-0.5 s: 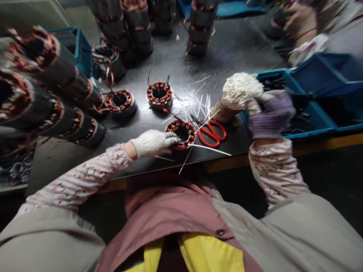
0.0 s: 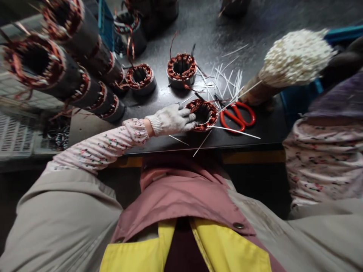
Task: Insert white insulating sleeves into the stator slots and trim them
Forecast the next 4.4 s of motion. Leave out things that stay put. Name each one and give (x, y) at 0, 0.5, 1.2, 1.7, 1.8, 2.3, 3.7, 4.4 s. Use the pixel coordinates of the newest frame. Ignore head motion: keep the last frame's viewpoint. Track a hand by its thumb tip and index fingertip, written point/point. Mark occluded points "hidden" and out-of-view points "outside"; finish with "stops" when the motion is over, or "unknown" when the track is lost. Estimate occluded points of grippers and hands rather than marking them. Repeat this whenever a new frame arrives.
copper-wound stator: (201, 116) (208, 110) (208, 107) (209, 108) (209, 109) (207, 109) (208, 110) (197, 117)
white insulating sleeve: (235, 131) (253, 100) (252, 94) (253, 95) (253, 95) (251, 96) (266, 101) (243, 103)
white insulating sleeve: hidden (231, 126) (206, 133) (213, 139) (213, 138) (206, 129) (217, 117) (222, 129)
left hand: (187, 125)/(194, 128) (199, 125)/(206, 120) (203, 123)/(209, 115) (202, 124)/(208, 116) (202, 124)/(208, 116) (203, 123)/(207, 112) (203, 124)/(209, 124) (197, 132)/(199, 124)

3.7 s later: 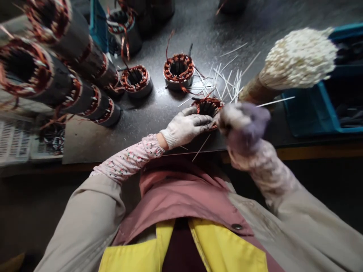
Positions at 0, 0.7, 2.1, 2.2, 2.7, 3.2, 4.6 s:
copper-wound stator: (206, 113) (196, 120) (194, 116) (194, 116) (192, 119) (126, 71) (124, 66)
copper-wound stator: (179, 72) (179, 72) (179, 72) (179, 72) (179, 72) (179, 72) (186, 115)
red-handled scissors: hidden (232, 122) (233, 131) (232, 130) (236, 133) hidden (235, 121)
white insulating sleeve: (267, 104) (242, 105) hidden hidden hidden hidden hidden
white insulating sleeve: (216, 121) (221, 132) hidden hidden hidden hidden hidden
left hand: (201, 127)/(208, 127) (195, 135)/(198, 127) (184, 132)/(193, 125) (186, 132)/(196, 125) (194, 134)/(203, 115) (140, 78)/(135, 55) (223, 118)/(223, 117)
right hand: (214, 100)/(214, 113) (234, 133)/(237, 115) (229, 132)/(229, 119) (228, 131)/(228, 117) (229, 131)/(228, 120) unknown

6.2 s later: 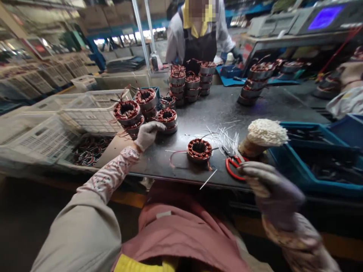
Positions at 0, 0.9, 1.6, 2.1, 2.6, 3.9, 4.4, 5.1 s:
copper-wound stator: (199, 151) (208, 150) (210, 149) (210, 148) (209, 146) (207, 148) (207, 149) (206, 145)
white insulating sleeve: (233, 157) (212, 172) (207, 157) (208, 162) (206, 162) (209, 169) (205, 172) (209, 169)
left hand: (161, 128)/(167, 133) (200, 161)/(202, 157) (199, 161)/(206, 148) (204, 158)/(206, 158) (205, 158)/(207, 160) stops
right hand: (244, 176)/(243, 172) (217, 198)/(214, 193) (207, 173)/(204, 169) (207, 165)/(207, 167) (204, 163)/(205, 165) unknown

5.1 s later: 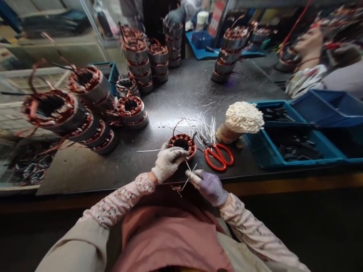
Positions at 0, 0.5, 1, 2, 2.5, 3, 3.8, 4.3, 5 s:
white insulating sleeve: (188, 167) (189, 162) (188, 163) (189, 161) (190, 163) (194, 181) (213, 172) stops
left hand: (186, 156)/(187, 156) (186, 156)/(189, 158) (185, 158)/(189, 159) (186, 160)/(188, 154) (188, 164)/(191, 152) (176, 160)/(176, 158) (179, 158)/(184, 161) stops
right hand: (192, 177)/(186, 173) (187, 170)/(183, 165) (187, 168)/(183, 169) (190, 164)/(195, 168) (201, 156)/(205, 169) (185, 162)/(181, 154) (237, 130)/(241, 124) (244, 129)/(246, 123) (232, 124)/(237, 122)

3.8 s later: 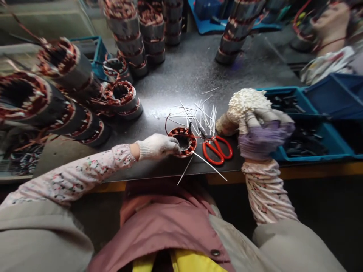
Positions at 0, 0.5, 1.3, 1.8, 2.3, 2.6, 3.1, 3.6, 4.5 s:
white insulating sleeve: (210, 166) (210, 166) (210, 167) (214, 161) (220, 152) stops
white insulating sleeve: hidden hidden hidden hidden (199, 150) (192, 171) (191, 156) (189, 157) (189, 160)
left hand: (174, 151)/(179, 154) (174, 153)/(178, 153) (176, 153)/(178, 154) (180, 156)/(182, 154) (186, 155)/(187, 149) (188, 153)/(190, 146) (187, 151)/(188, 143) (188, 154)/(190, 154) (187, 153)/(191, 153)
right hand: (239, 121)/(245, 114) (248, 121)/(251, 114) (234, 114)/(241, 112) (278, 101)/(276, 96) (218, 182)/(219, 181) (203, 199)/(201, 200) (190, 163)/(190, 161) (188, 158)/(189, 161) (189, 162)/(189, 164)

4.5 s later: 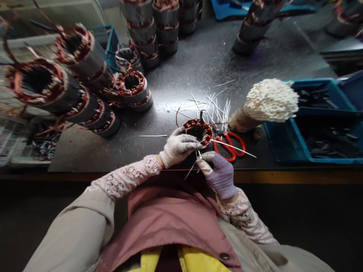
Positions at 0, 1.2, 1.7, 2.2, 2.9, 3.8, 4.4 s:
white insulating sleeve: (233, 148) (230, 148) (229, 143) (195, 105) (196, 104) hidden hidden
white insulating sleeve: (199, 155) (207, 169) (210, 170) (232, 136) stops
white insulating sleeve: hidden hidden hidden (217, 144) (199, 160) (196, 148) (196, 152)
left hand: (197, 148)/(201, 148) (182, 142)/(193, 145) (178, 142)/(186, 143) (189, 149)/(195, 142) (189, 147)/(195, 139) (193, 144)/(198, 145) (192, 144)/(199, 145)
right hand: (199, 157)/(199, 159) (263, 105)/(273, 99) (263, 106)/(276, 98) (233, 178)/(234, 178) (206, 188)/(206, 187) (196, 149)/(196, 152) (197, 154)/(196, 155)

